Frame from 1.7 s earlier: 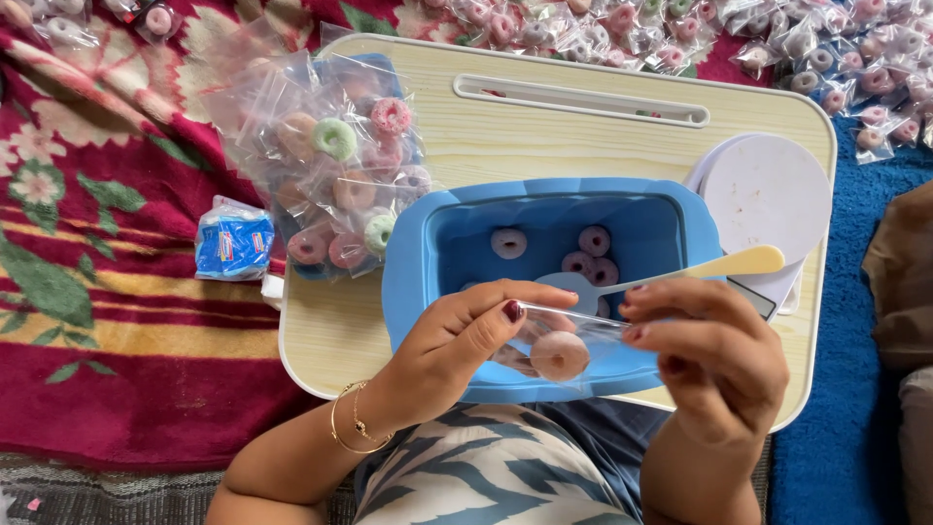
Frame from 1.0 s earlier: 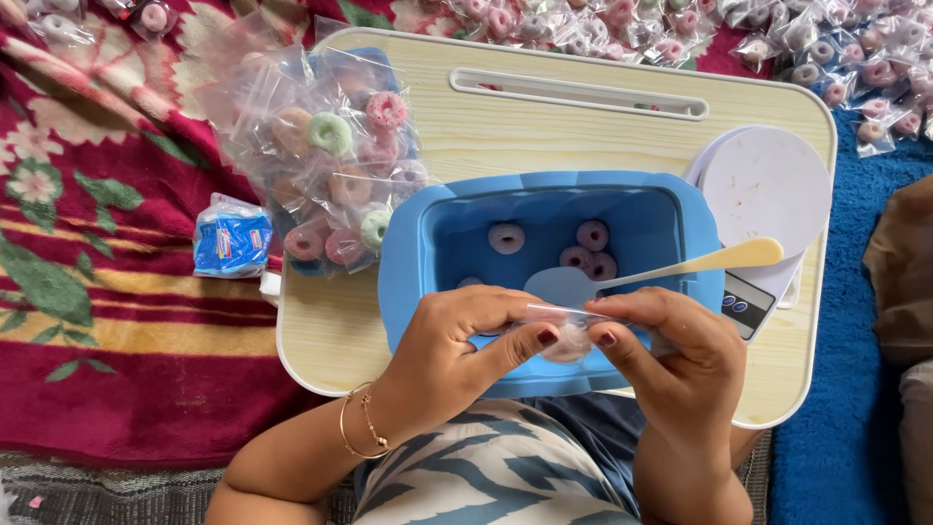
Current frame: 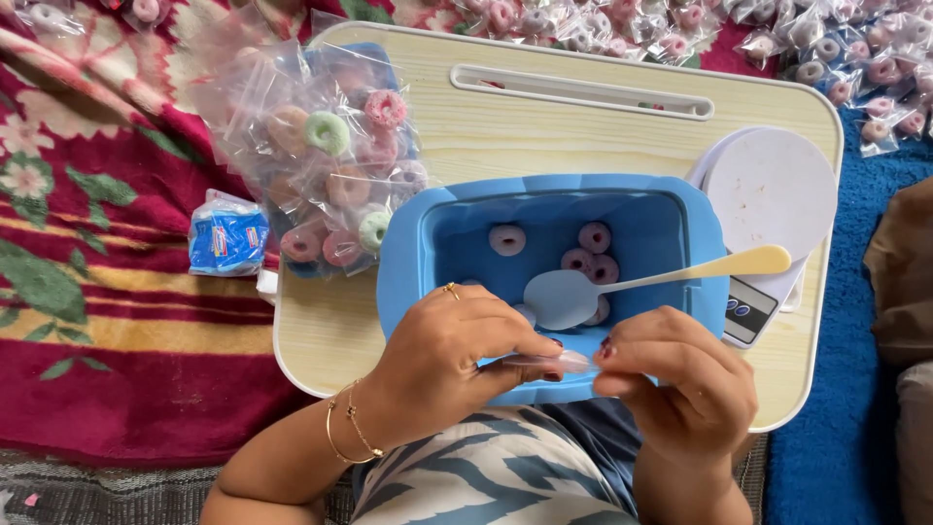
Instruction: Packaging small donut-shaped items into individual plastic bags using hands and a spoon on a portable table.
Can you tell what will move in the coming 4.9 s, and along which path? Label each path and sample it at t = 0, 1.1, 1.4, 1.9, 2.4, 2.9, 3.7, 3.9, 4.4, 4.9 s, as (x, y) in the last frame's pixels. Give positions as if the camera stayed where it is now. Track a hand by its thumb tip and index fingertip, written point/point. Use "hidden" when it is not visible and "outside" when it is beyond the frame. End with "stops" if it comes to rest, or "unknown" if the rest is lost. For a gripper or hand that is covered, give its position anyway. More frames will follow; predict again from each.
small clear bag with a peach donut inside: (560, 362) (348, 167) (385, 209) stops
small clear zip bag: hidden hidden hidden hidden hidden hidden (638, 419) (717, 483) (606, 322) (567, 316)
left hand: (550, 377)/(551, 357) (312, 179)/(292, 142) (323, 187)/(290, 140) (388, 272)/(378, 209) (374, 259)/(357, 214) (614, 511)/(631, 501) (622, 414)/(645, 406) (670, 495)/(687, 489) (567, 365)/(568, 335) (539, 363)/(544, 296)
right hand: (586, 395)/(607, 351) (699, 362)/(695, 343) (703, 361)/(698, 342) (760, 361)/(744, 340) (898, 388)/(874, 366) (734, 330)/(746, 322) (743, 328)/(740, 325) (781, 355)/(785, 351) (625, 392)/(696, 272) (601, 339)/(688, 263)

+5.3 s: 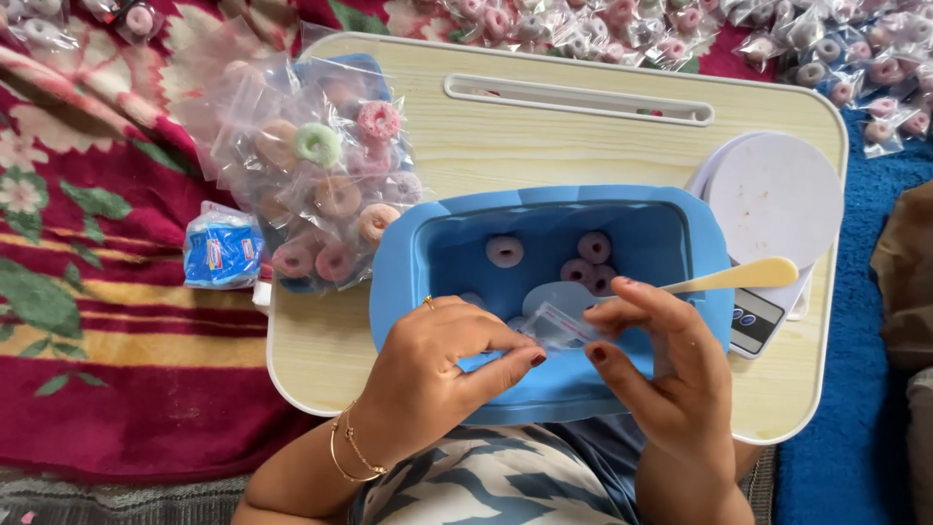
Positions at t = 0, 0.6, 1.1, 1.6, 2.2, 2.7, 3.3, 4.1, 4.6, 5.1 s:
small clear zip bag: (557, 330) (564, 322) (564, 316) (568, 322) (553, 314) (528, 295) (534, 294) (503, 279) (493, 274) (478, 268)
pale peach mini donut: (504, 251) (504, 251) (504, 251) (504, 251) (504, 251) (504, 251) (504, 251) (467, 259) (468, 271) (593, 261)
cream plastic spoon: (666, 290) (666, 290) (666, 290) (666, 290) (666, 290) (667, 319) (618, 338) (570, 285) (595, 299) (742, 324)
left hand: (535, 365)/(527, 355) (540, 367)/(527, 352) (530, 359)/(530, 319) (529, 351)/(542, 317) (515, 343)/(518, 325) (485, 341)/(475, 325) (488, 341)/(477, 325) (470, 331)/(454, 322) (466, 325)/(453, 313) (458, 318)/(446, 301)
right hand: (587, 356)/(620, 284) (588, 351)/(608, 317) (568, 355)/(579, 342) (564, 374)/(565, 341) (601, 388)/(606, 362) (671, 323)/(700, 315) (622, 399)/(654, 382) (601, 288)/(606, 300) (648, 294)/(636, 301) (876, 356)/(833, 346)

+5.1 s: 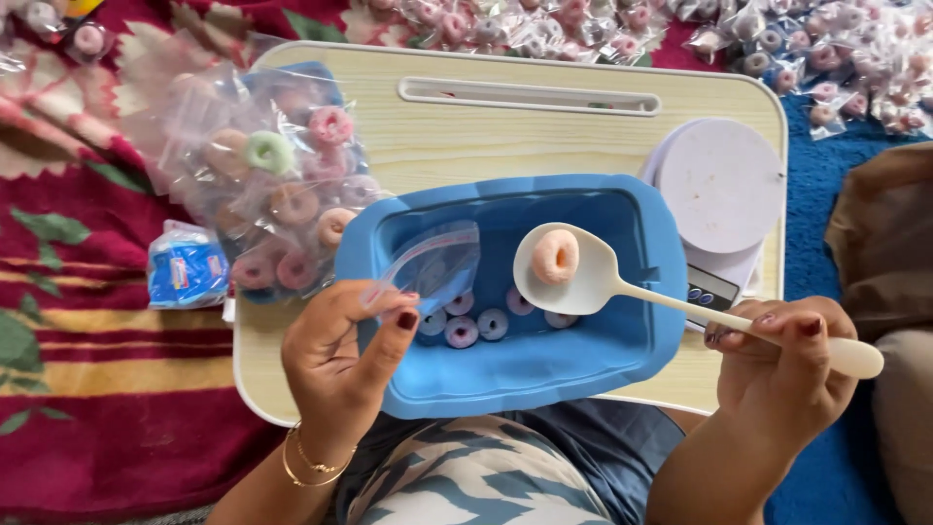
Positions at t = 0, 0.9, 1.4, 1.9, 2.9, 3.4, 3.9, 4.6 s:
small clear zip bag: (434, 270) (439, 274) (480, 279) (556, 264) (302, 351) (341, 346) (530, 314) (576, 277)
pale peach mini donut: (555, 257) (558, 315) (558, 355) (611, 183) (302, 373) (341, 367) (519, 330) (584, 288)
cream plastic spoon: (688, 308) (699, 325) (687, 339) (796, 220) (554, 280) stops
left hand: (417, 321)/(404, 305) (424, 327)/(409, 311) (443, 329)/(434, 321) (504, 324)/(501, 300) (275, 397)/(260, 365) (318, 393)/(306, 378) (479, 365)/(474, 346) (406, 359)/(411, 334)
right hand: (814, 330)/(777, 323) (828, 332)/(779, 332) (810, 330)/(764, 339) (894, 288)/(889, 294) unknown

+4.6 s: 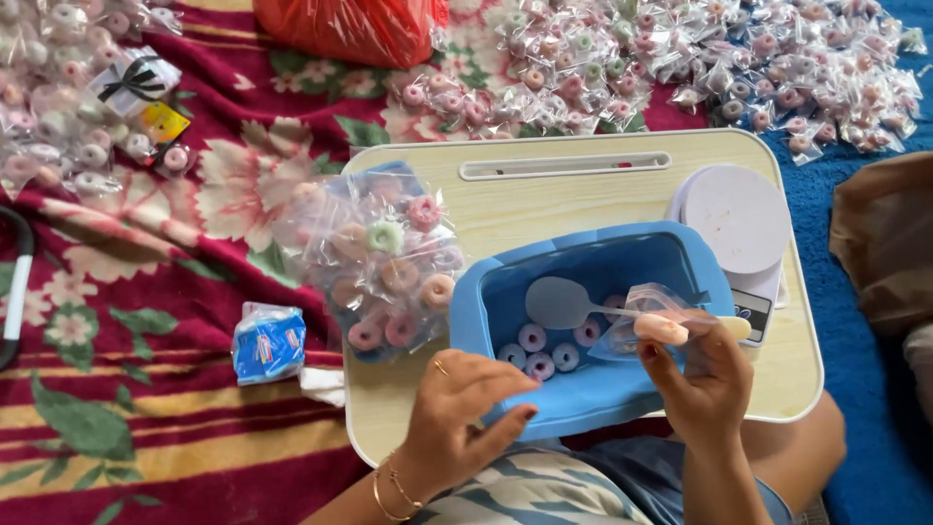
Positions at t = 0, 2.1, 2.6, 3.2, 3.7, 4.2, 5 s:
small clear zip bag: (650, 321) hidden hidden (806, 77) (780, 189) (847, 286) (821, 301)
pale peach mini donut: (660, 330) hidden hidden (801, 79) (778, 195) (853, 290) (814, 309)
left hand: (534, 410)/(535, 388) (418, 501)/(399, 469) (411, 502)/(393, 470) (398, 507)/(377, 473) (403, 510)/(380, 477) (320, 468)/(315, 450) (334, 393)/(337, 388)

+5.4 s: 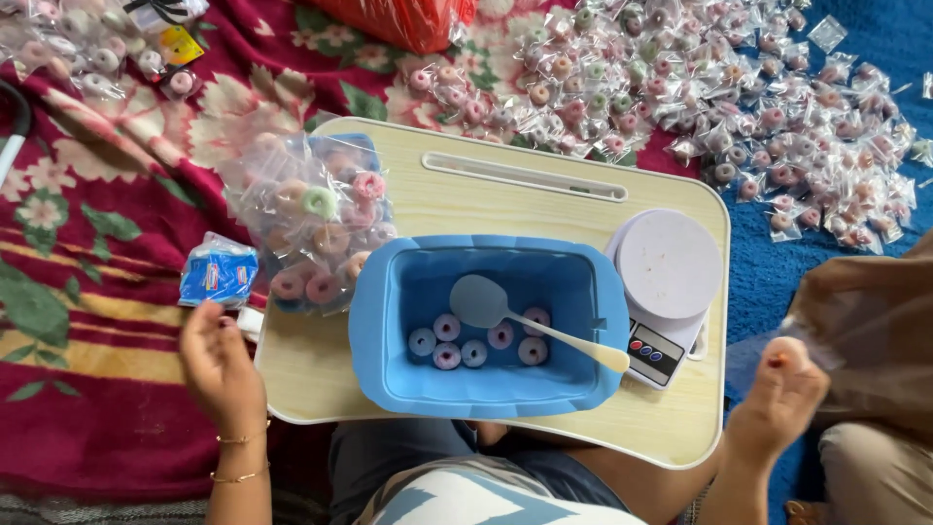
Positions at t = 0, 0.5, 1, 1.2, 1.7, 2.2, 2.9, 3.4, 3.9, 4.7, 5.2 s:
small clear zip bag: (784, 353) (512, 349) (506, 351) (511, 349) (501, 368) (504, 375) (510, 399) (511, 350) (487, 348) (462, 331) (465, 330)
pale peach mini donut: (784, 354) (512, 352) (506, 357) (509, 353) (500, 382) (503, 391) (497, 379) (492, 371) (488, 368) (460, 356) (466, 351)
left hand: (233, 328)/(217, 306) (515, 382)/(515, 331) (503, 363)/(508, 333) (499, 355)/(508, 337) (499, 361)/(500, 330) (500, 372)/(502, 348) (514, 374)/(512, 353) (464, 343)/(489, 336) (444, 334)/(467, 318) (428, 334)/(446, 309) (429, 330)/(449, 309)
right hand: (772, 358)/(776, 357) (509, 380)/(516, 344) (540, 343)/(533, 340) (549, 336)/(541, 336) (525, 383)/(531, 380) (507, 357)/(508, 343) (518, 364)/(519, 347) (577, 331)/(568, 338) (682, 338)/(691, 307) unknown

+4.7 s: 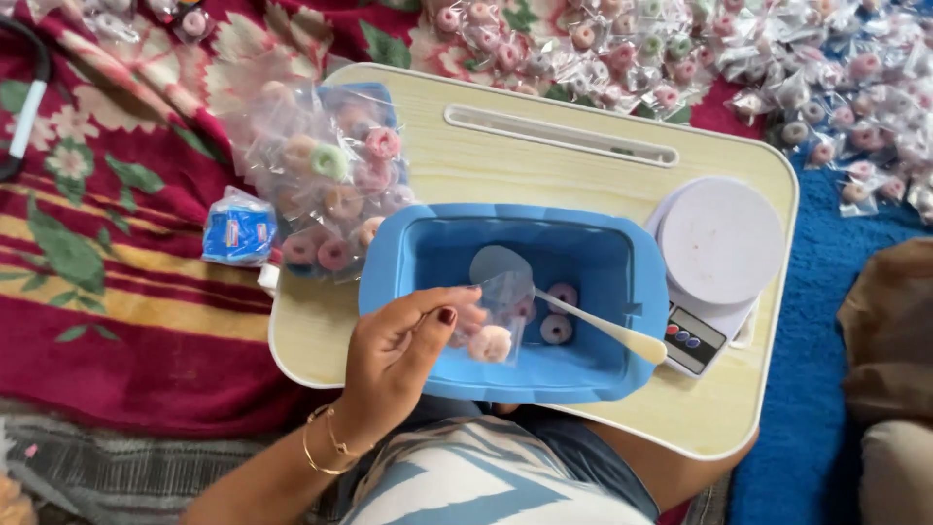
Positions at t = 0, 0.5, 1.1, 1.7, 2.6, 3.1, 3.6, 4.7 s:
small clear zip bag: (494, 318) (496, 315) (550, 322) (550, 330) (541, 335) (533, 336) (536, 355) (332, 115)
pale peach mini donut: (490, 344) (496, 337) (549, 344) (547, 341) (536, 342) (534, 344) (538, 356) (337, 119)
left hand: (456, 318)/(478, 291) (458, 313)/(481, 290) (520, 330)/(534, 287) (517, 315)/(542, 300) (501, 305)/(539, 305) (502, 317)/(543, 301) (525, 365)/(539, 335) (298, 123)/(284, 92)

